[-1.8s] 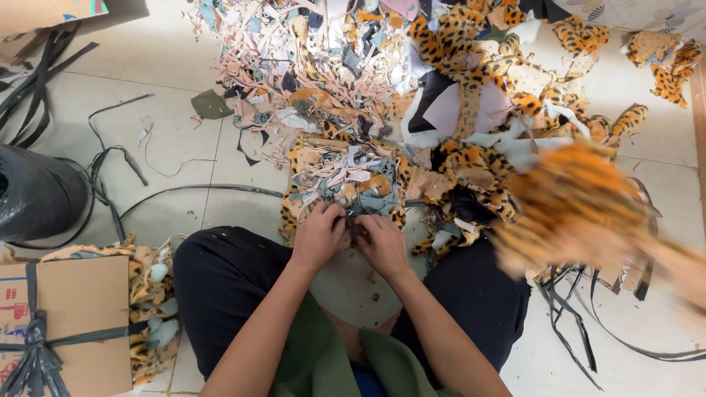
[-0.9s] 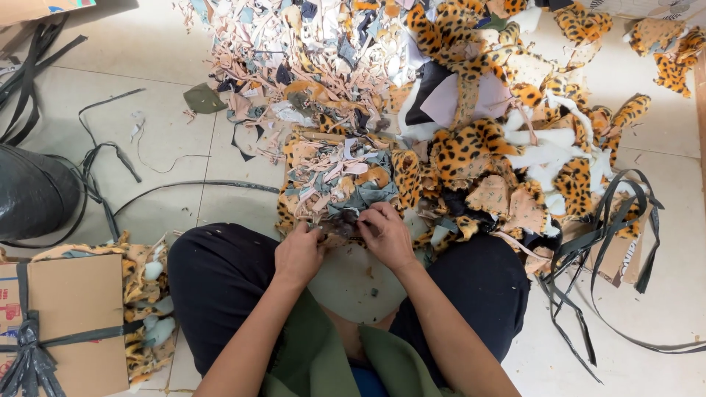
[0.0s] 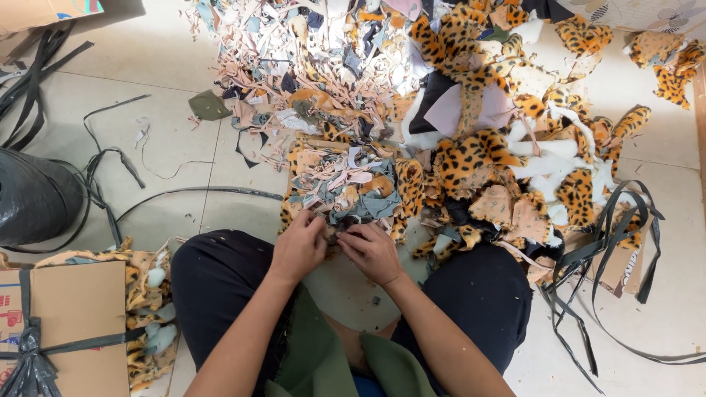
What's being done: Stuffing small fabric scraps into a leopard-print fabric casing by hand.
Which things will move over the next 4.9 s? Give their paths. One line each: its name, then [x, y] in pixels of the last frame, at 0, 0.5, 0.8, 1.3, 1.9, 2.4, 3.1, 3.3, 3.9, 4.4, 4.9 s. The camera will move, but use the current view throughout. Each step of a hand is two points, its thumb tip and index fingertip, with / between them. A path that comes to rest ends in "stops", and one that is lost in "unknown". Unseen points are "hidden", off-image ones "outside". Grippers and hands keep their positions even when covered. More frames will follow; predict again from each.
left hand: [320, 233]/[320, 236] [333, 232]/[339, 229] [334, 235]/[340, 227] [338, 233]/[342, 226] [340, 232]/[345, 230] [344, 233]/[346, 231] [354, 158]/[357, 163] [350, 156]/[344, 159] [344, 192]/[351, 173] [341, 188]/[347, 175] [322, 162]/[326, 164]
right hand: [342, 240]/[339, 236] [396, 241]/[392, 232] [393, 240]/[402, 235] [369, 237]/[371, 233] [360, 232]/[361, 225] [357, 230]/[356, 230] [368, 161]/[364, 151] [366, 151]/[364, 156] [354, 179]/[354, 151] [343, 192]/[349, 167] [342, 189]/[349, 164]

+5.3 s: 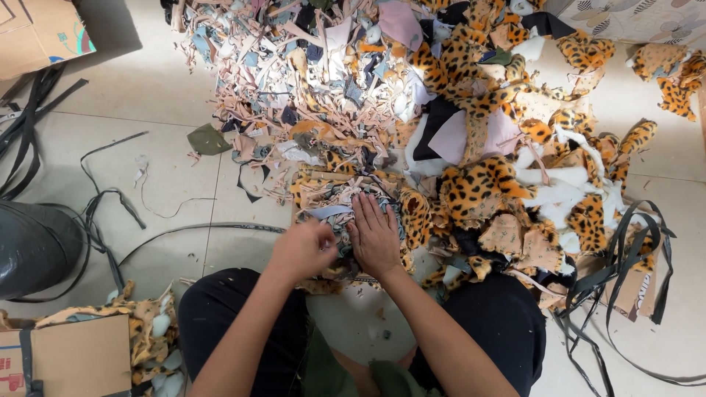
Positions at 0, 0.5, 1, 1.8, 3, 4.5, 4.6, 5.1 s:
narrow leopard-print fabric piece: [415, 217] [415, 217] [415, 217] [415, 217] [414, 196] [328, 193] stops
left hand: [336, 246]/[332, 246] [325, 248]/[321, 250] [344, 258]/[337, 260] [372, 268]/[348, 198] [419, 219]/[399, 196] [289, 193]/[280, 192] [289, 202]/[281, 200] [295, 202]/[296, 198]
right hand: [347, 224]/[352, 198] [347, 223]/[352, 198] [347, 224]/[352, 199] [356, 213]/[363, 185] [429, 193]/[431, 188] [369, 205]/[361, 200] [369, 211]/[361, 206] [349, 206]/[347, 187]

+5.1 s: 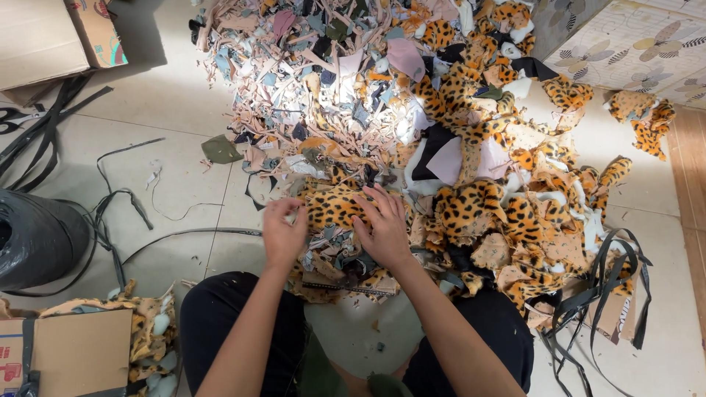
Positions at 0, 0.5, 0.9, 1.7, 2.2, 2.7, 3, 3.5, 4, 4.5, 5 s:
wide leopard-print fabric piece: [469, 211] [469, 211] [469, 211] [469, 211] [469, 211] [469, 211] [470, 206] [420, 229] [382, 275] [359, 275] [336, 257]
left hand: [301, 210]/[303, 206] [333, 238]/[338, 235] [330, 223]/[330, 221] [338, 224]/[338, 210] [360, 230]/[363, 212] [398, 223]/[403, 218] [451, 216]/[439, 224] [437, 231]/[411, 215] [371, 273]/[368, 257] [345, 267]/[341, 245] [310, 253]/[301, 244]
right hand: [354, 215]/[352, 198] [340, 225]/[340, 220] [342, 223]/[341, 223] [340, 231]/[338, 207] [361, 225]/[366, 203] [422, 225]/[431, 207] [470, 228]/[478, 218] [439, 223]/[433, 211] [389, 275]/[387, 245] [371, 318]/[361, 297] [370, 248]/[375, 238]

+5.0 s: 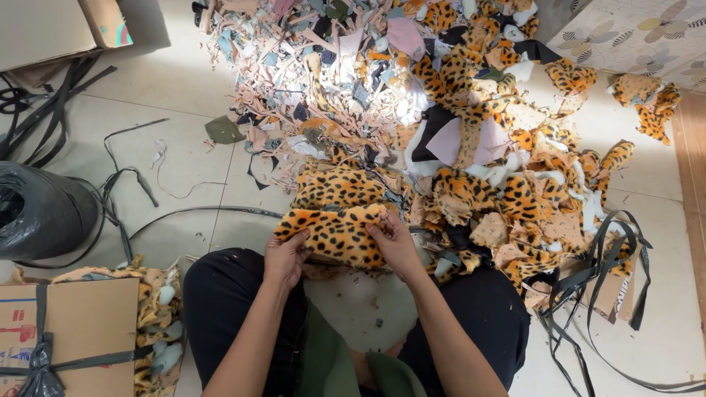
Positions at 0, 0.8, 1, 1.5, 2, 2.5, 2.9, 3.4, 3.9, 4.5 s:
wide leopard-print fabric piece: [334, 234] [336, 228] [337, 227] [335, 230] [325, 230] stops
left hand: [310, 231]/[301, 222] [295, 220]/[289, 215] [295, 220]/[288, 216] [295, 223]/[287, 218] [293, 230]/[291, 225] [297, 230]/[291, 227] [291, 228]/[284, 228] [311, 252]/[307, 249] [321, 247]/[311, 243] [337, 226]/[344, 206]
right hand: [368, 226]/[373, 217] [365, 237]/[388, 212] [375, 252]/[389, 227] [367, 205]/[376, 213] [329, 215]/[338, 188] [326, 215]/[332, 190] [318, 217]/[331, 190] [312, 223]/[332, 190] [314, 221]/[332, 189] [338, 212]/[343, 187]

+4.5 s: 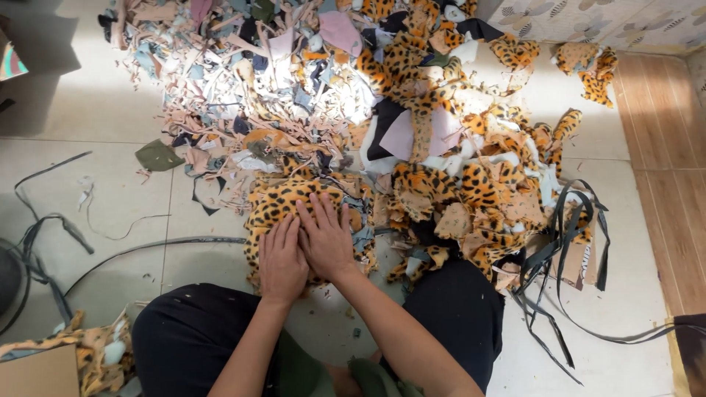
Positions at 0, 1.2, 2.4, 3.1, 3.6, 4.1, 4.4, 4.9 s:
wide leopard-print fabric piece: [289, 241] [287, 250] [287, 250] [287, 250] [284, 248] [298, 254] stops
leopard-print fabric piece with tan backing: hidden [441, 185] [345, 222] [347, 226] [345, 224] stops
left hand: [295, 243]/[300, 220] [416, 205]/[424, 199] [332, 249]/[325, 244] [320, 244]/[316, 240] [299, 250]/[301, 251] [287, 238]/[284, 239] [283, 226]/[279, 231] [294, 219]/[295, 216]
right hand: [294, 228]/[296, 201] [427, 209]/[423, 193] [343, 186]/[346, 182] [324, 213]/[335, 188] [314, 222]/[321, 196] [313, 218]/[317, 193] [301, 224]/[306, 197] [298, 227]/[304, 199]

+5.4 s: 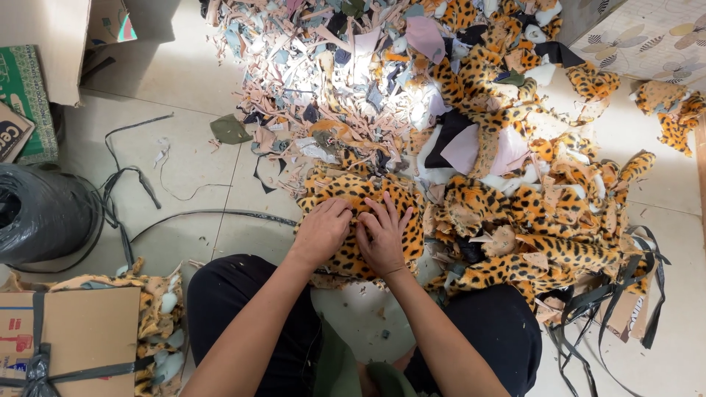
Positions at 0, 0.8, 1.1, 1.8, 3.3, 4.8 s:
bunch of leopard-print scraps: [524, 232] [524, 232] [524, 232] [524, 232] [512, 176] [486, 196]
left hand: [348, 220]/[345, 220] [343, 230]/[350, 219] [353, 229]/[361, 206] [347, 229]/[354, 205] [510, 188]/[466, 172] [327, 227]/[296, 214]
right hand: [358, 218]/[359, 215] [355, 221]/[356, 197] [354, 221]/[355, 199] [354, 218]/[355, 197] [510, 170]/[525, 168] [433, 219]/[442, 212]

